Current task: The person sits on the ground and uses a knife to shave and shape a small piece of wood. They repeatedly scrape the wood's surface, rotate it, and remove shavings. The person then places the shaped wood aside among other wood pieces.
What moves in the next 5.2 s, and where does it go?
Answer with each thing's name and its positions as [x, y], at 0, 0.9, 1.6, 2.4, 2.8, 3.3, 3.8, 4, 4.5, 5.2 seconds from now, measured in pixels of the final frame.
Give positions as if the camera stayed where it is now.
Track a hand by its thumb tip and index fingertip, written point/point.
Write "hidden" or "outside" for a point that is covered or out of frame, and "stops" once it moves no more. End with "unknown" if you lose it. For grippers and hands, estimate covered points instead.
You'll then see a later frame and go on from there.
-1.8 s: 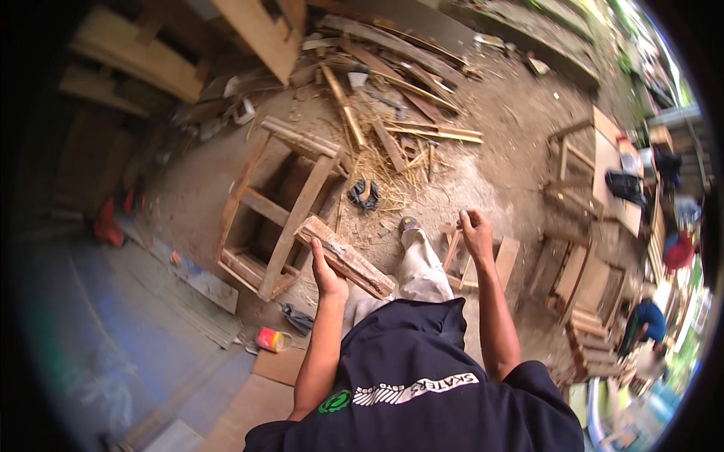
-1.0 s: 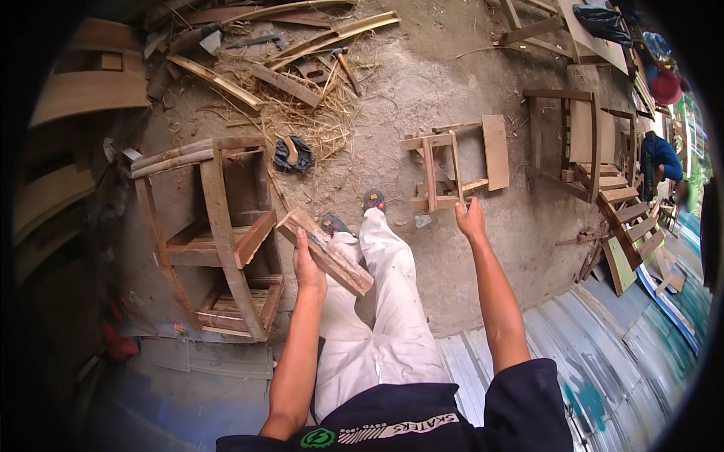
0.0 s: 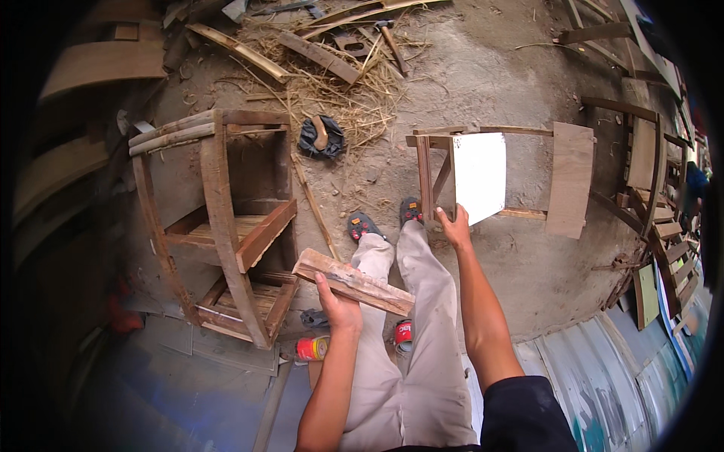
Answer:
short rough wood block: [354, 284] [325, 282] [281, 288] [320, 107] [313, 84] [326, 88] [334, 91] [336, 89] [336, 90] [317, 74]
small wooden chair with white seat: [489, 177] [469, 182] [392, 147] stops
long machete knife: [283, 8] [283, 8] [283, 8] [283, 8] [283, 8] [285, 8] [321, 19] [351, 31] [357, 35] [371, 49]
left hand: [312, 277]/[327, 262] [283, 283]/[298, 266] [247, 285]/[264, 273] [274, 104]/[307, 98] [282, 85]/[305, 75] [305, 99]/[313, 87] [312, 94]/[327, 78] [313, 92]/[333, 78] [322, 85]/[339, 79] [284, 93]/[298, 85]
right hand: [437, 210]/[460, 204] [417, 201]/[425, 183] [316, 294]/[323, 259] [328, 58]/[334, 58] [351, 37]/[353, 33] [312, 6]/outside [353, 31]/[355, 35] [371, 61]/[373, 62] [373, 28]/[357, 25] [404, 43]/[409, 39]

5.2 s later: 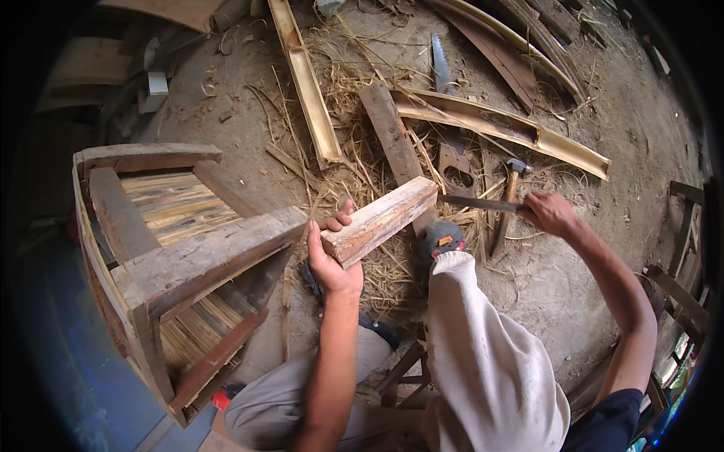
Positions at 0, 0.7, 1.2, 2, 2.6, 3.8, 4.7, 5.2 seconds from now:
short rough wood block: [380, 220] [367, 172] [366, 169] [357, 171] [361, 170] [353, 174] [306, 239] [294, 223]
long machete knife: [481, 203] [384, 143] [371, 146] [392, 131] [369, 143] [409, 129] [403, 106] [392, 67]
flat brown wooden plank: [393, 141] [393, 141] [393, 141] [393, 141] [393, 141] [393, 141] [393, 152] [407, 113]
left hand: [308, 223]/[337, 222] [311, 172]/[335, 171] [310, 173]/[325, 172] [301, 177]/[314, 176] [306, 171]/[320, 169] [292, 182]/[312, 172] [245, 282]/[261, 273] [232, 273]/[248, 265]
right hand: [521, 212]/[531, 208] [431, 203]/[435, 206] [426, 200]/[425, 187] [435, 199]/[441, 195] [427, 196]/[435, 195] [441, 194]/[442, 198] [411, 157]/[411, 159] [416, 138]/[415, 128]

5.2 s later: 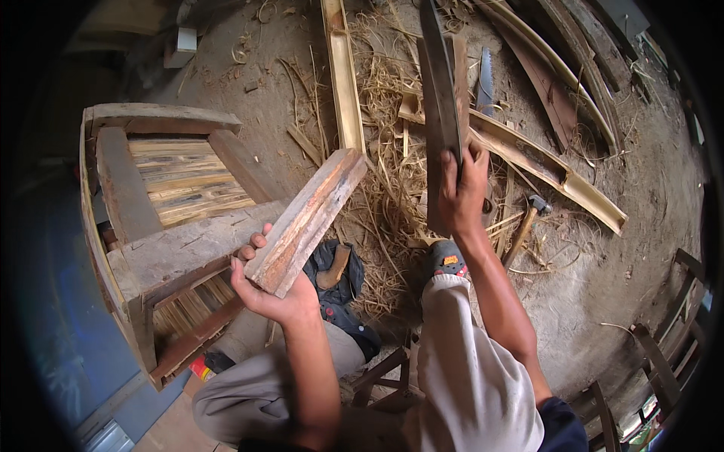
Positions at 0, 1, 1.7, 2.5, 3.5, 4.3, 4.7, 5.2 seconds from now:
short rough wood block: [305, 221] [317, 226] [337, 215] [361, 176] [362, 171] [361, 171] [364, 171] [367, 169]
long machete knife: [441, 79] [415, 126] [447, 150] [397, 132] [383, 128] [403, 148] [372, 131] [388, 141]
flat brown wooden plank: [445, 130] [404, 149] [412, 165] [419, 156] stops
left hand: [233, 262]/[251, 257] [241, 261]/[259, 259] [256, 243]/[277, 238] [288, 169]/[313, 169] [295, 166]/[305, 159] [298, 164]/[306, 154] [301, 162]/[306, 151] [312, 156]/[313, 142]
right hand: [447, 156]/[449, 145] [433, 181]/[437, 165] [456, 204]/[456, 193] [428, 220]/[430, 224] [421, 202]/[424, 208] [428, 213]/[431, 216] [420, 209]/[424, 209] [425, 205]/[426, 212]

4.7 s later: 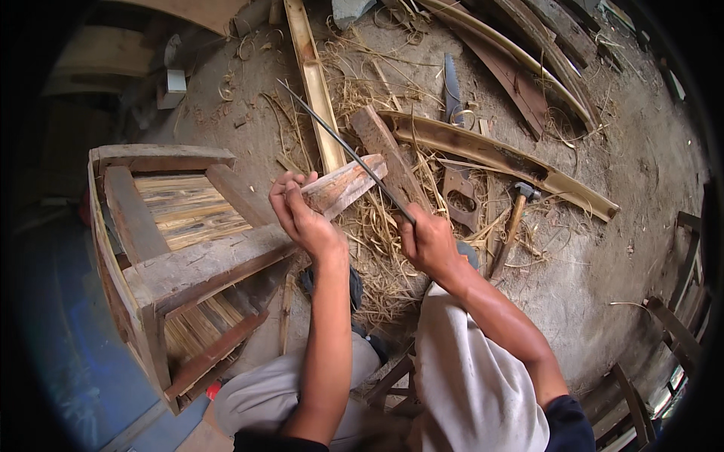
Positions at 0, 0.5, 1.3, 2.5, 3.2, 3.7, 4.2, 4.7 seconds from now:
long machete knife: [347, 150] [366, 157] [358, 175] [381, 177] [349, 157] [387, 171] [399, 179] [398, 176]
left hand: [286, 185]/[289, 175] [294, 179]/[294, 166] [293, 178]/[294, 167] [290, 181]/[290, 171] [293, 186]/[292, 175] [288, 188]/[290, 176] [302, 182]/[301, 170] [297, 186]/[304, 177]
right hand: [400, 215]/[405, 215] [408, 212]/[410, 219] [400, 215]/[406, 212] [413, 218]/[421, 217] [407, 213]/[414, 218] [427, 213]/[431, 213] [435, 223]/[443, 225] [427, 212]/[434, 224]

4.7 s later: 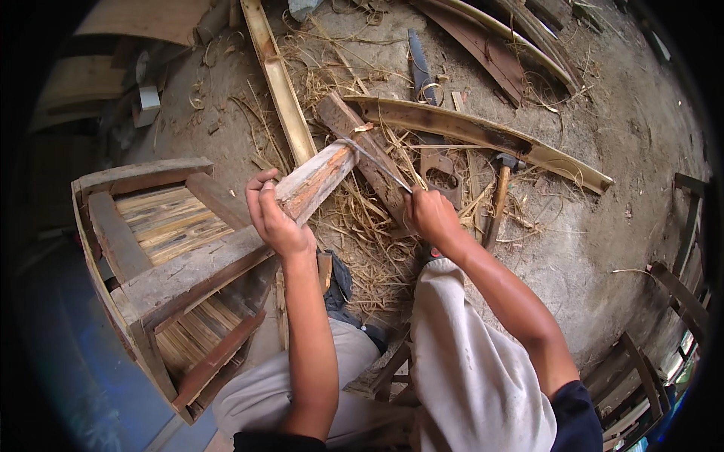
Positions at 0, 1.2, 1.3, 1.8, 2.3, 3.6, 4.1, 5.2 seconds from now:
long machete knife: [371, 160] [381, 159] [381, 152] [280, 112] [333, 151] [323, 169] [368, 158] [356, 150]
left hand: [264, 186]/[270, 176] [248, 163]/[254, 156] [249, 169]/[255, 165] [272, 187]/[277, 182] [265, 191]/[274, 186] [267, 187]/[273, 187] [264, 176]/[271, 174] [334, 201]/[305, 169]
right hand: [406, 194]/[415, 206] [412, 209]/[417, 210] [412, 211]/[416, 210] [373, 217]/[374, 197] [384, 199]/[389, 192] [392, 206]/[403, 204] [400, 194]/[409, 210] [398, 209]/[406, 218]

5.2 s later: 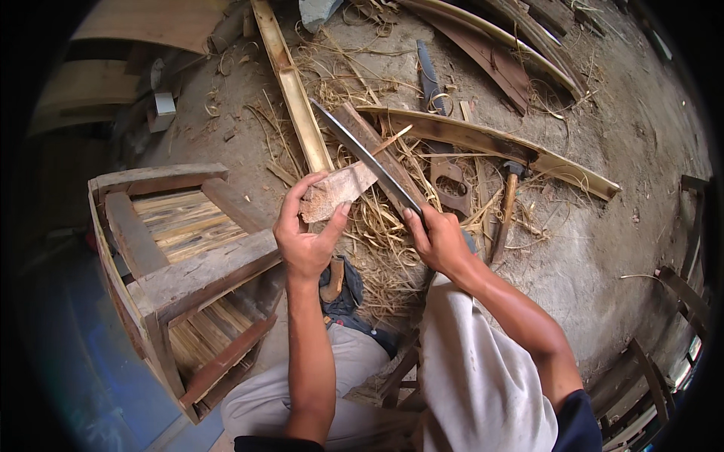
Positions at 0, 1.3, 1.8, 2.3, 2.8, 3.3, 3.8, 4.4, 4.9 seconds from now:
short rough wood block: [337, 192] [340, 195] [344, 196] [347, 194] [360, 196] [354, 194] [367, 208] [347, 192] [346, 194]
long machete knife: [368, 158] [354, 159] [350, 166] [326, 164] [381, 153] [381, 159] [375, 155] [371, 157] [376, 160]
left hand: [346, 205]/[320, 175] [348, 211]/[316, 184] [346, 215]/[317, 186] [352, 211]/[320, 181] [378, 216]/[346, 178] [369, 213]/[337, 178] [385, 236]/[349, 199] [355, 205]/[325, 174] [354, 210]/[325, 181]
right hand: [408, 215]/[415, 224] [404, 200]/[414, 198] [403, 201]/[410, 197] [406, 205]/[409, 199] [422, 193]/[431, 202] [421, 196]/[428, 197] [413, 197]/[420, 204] [419, 192]/[427, 194] [429, 197]/[434, 195]

